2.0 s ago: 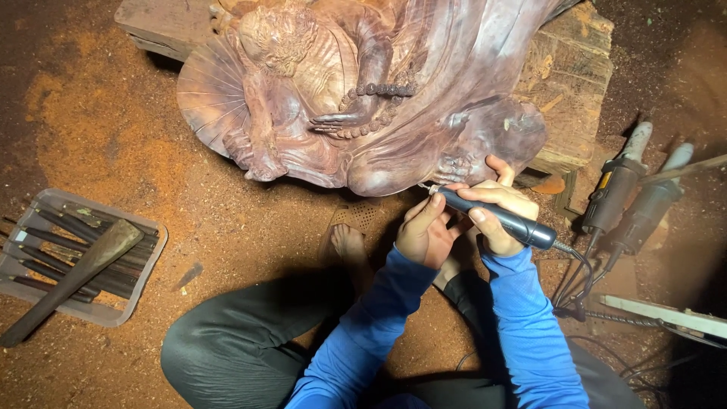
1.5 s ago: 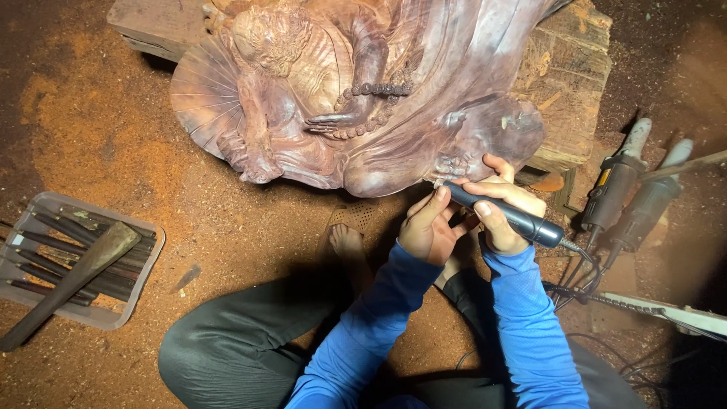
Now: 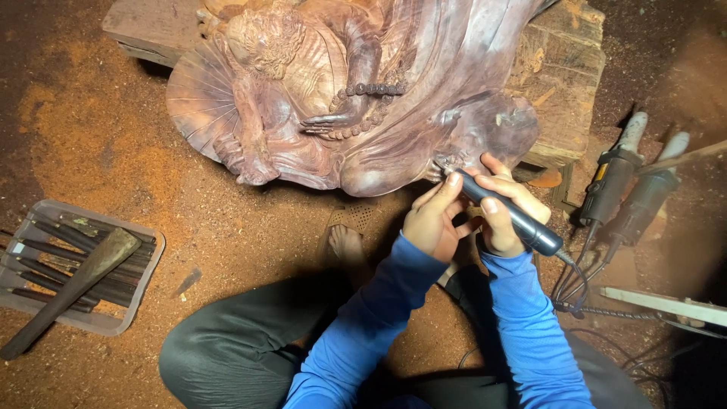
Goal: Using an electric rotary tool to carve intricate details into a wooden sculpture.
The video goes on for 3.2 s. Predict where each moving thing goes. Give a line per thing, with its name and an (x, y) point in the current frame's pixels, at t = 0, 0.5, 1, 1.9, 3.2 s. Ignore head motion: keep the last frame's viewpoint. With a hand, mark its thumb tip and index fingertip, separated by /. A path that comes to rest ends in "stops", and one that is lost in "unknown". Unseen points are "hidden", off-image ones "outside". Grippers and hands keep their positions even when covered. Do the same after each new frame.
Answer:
dark pen-shaped rotary carving tool: (507, 212) (579, 316) (574, 323) (483, 234) (489, 235)
left hand: (460, 173)/(469, 170) (494, 270)/(529, 247) (494, 268)/(503, 262) (429, 203)/(446, 193) (443, 188)/(456, 181)
right hand: (486, 199)/(477, 181) (542, 327)/(524, 262) (516, 324)/(510, 280) (437, 232)/(425, 210) (447, 225)/(442, 198)

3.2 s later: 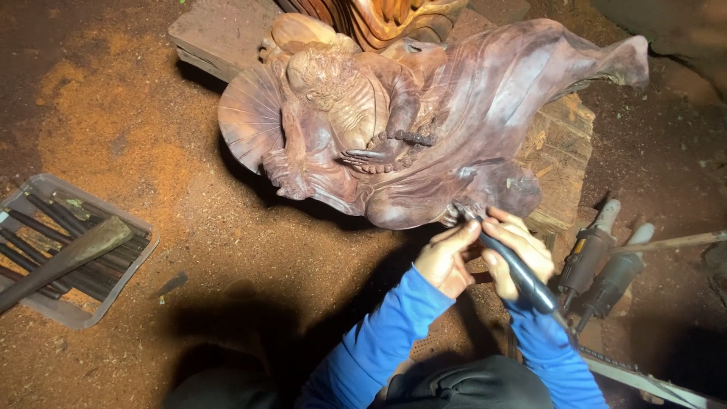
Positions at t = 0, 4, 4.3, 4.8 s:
dark pen-shaped rotary carving tool: (516, 268) (541, 169) (571, 180) (554, 218)
purplish-brown carved wooden figure sculpture: (416, 123) (411, 102) (436, 129) (447, 118)
right hand: (485, 252)/(483, 228) (532, 153)/(548, 141) (556, 162)/(575, 149) (528, 201)/(548, 177)

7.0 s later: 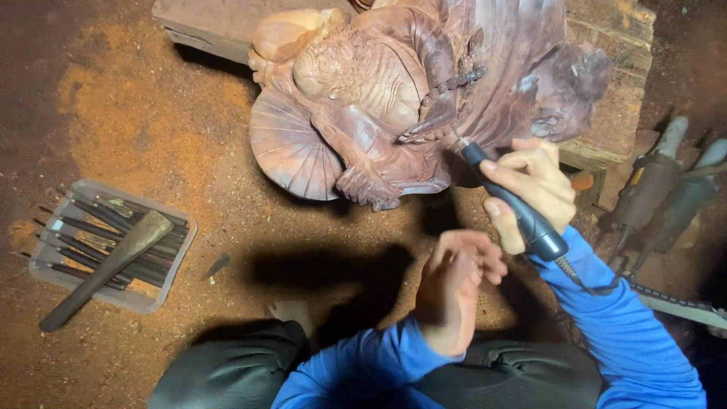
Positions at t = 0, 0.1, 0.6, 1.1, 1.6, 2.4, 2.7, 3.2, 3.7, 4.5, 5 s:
dark pen-shaped rotary carving tool: (512, 201) (494, 212) (472, 224) (452, 208) (444, 199) (475, 215) (516, 249) (520, 252) (487, 232) (491, 239) (393, 120)
left hand: (459, 263)/(483, 256) (453, 222)/(477, 211) (442, 187)/(465, 178) (425, 183)/(457, 173) (421, 174)/(437, 173) (449, 203)/(481, 184) (474, 219)/(506, 204) (476, 223)/(505, 205) (453, 189)/(483, 180) (463, 194)/(497, 182) (387, 72)/(414, 68)
right hand: (487, 204)/(484, 168) (469, 214)/(466, 179) (447, 243)/(452, 194) (428, 218)/(422, 195) (426, 208)/(419, 186) (453, 224)/(448, 196) (496, 267)/(495, 234) (489, 253)/(482, 213) (447, 220)/(444, 194) (466, 259)/(476, 214) (435, 384)/(430, 369)

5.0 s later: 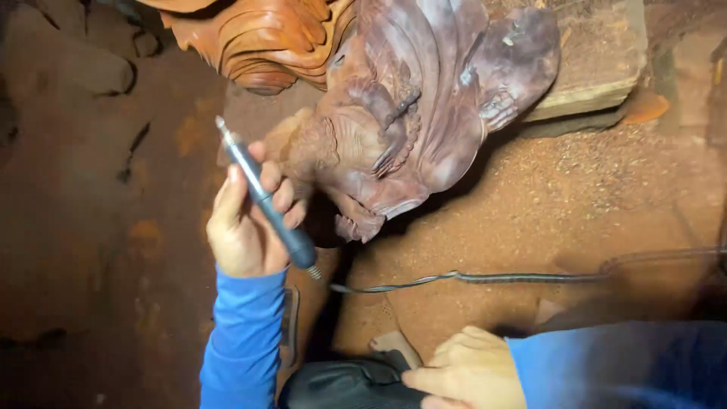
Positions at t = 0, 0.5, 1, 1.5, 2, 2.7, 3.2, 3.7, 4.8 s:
dark pen-shaped rotary carving tool: (268, 201) (377, 251) (401, 213) (388, 208) (385, 207) (387, 204) (386, 204) (386, 199) (388, 194)
left hand: (239, 174)/(261, 155) (380, 212)/(379, 222) (374, 212)/(335, 218) (380, 226)/(374, 201) (379, 225)/(372, 198) (381, 222)/(375, 193) (382, 224)/(375, 192) (380, 223)/(376, 187) (382, 220)/(377, 181)
right hand: (436, 398)/(431, 383) (371, 267)/(361, 256) (405, 239)/(392, 193) (402, 235)/(380, 193) (397, 237)/(379, 191) (398, 235)/(383, 188) (397, 236)/(384, 187) (389, 227)/(376, 184) (387, 220)/(379, 172)

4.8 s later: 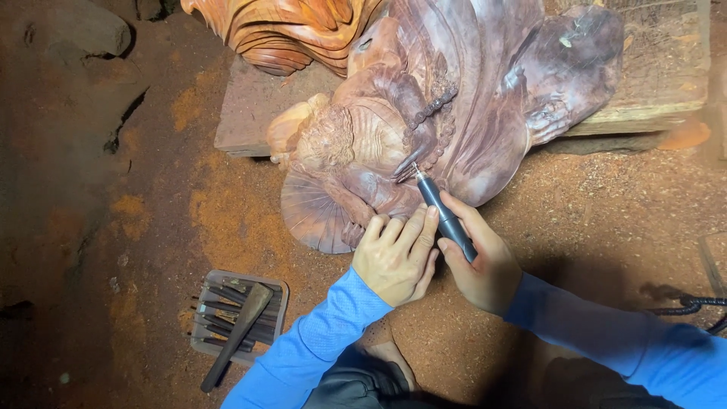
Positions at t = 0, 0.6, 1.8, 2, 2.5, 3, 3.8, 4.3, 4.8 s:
right hand: (439, 243)/(437, 191) (450, 249)/(445, 200) (453, 244)/(444, 196) (447, 240)/(437, 191) (444, 238)/(435, 187) (445, 238)/(440, 187) (445, 234)/(442, 182) (460, 246)/(450, 201) (455, 241)/(448, 193)

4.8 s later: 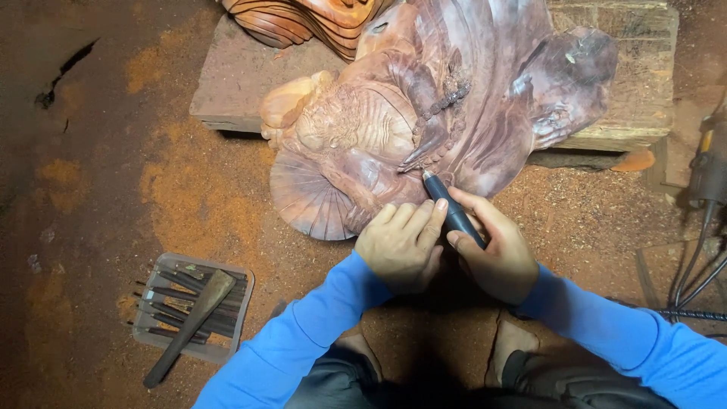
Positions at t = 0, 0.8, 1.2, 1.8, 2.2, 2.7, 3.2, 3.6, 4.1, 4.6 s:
dark pen-shaped rotary carving tool: (452, 209) (453, 210) (451, 210) (665, 221) outside outside outside outside outside hidden
left hand: (441, 241)/(446, 199) (441, 239)/(448, 196) (437, 244)/(446, 197) (480, 329)/(495, 295) (506, 350)/(526, 326) (499, 338)/(512, 314) (506, 340)/(513, 312) (506, 336)/(513, 310) (498, 328)/(509, 305) (498, 328)/(506, 303)
right hand: (451, 234)/(448, 188) (445, 232)/(444, 182) (448, 231)/(448, 181) (637, 280)/(642, 253) outside outside outside outside outside unknown

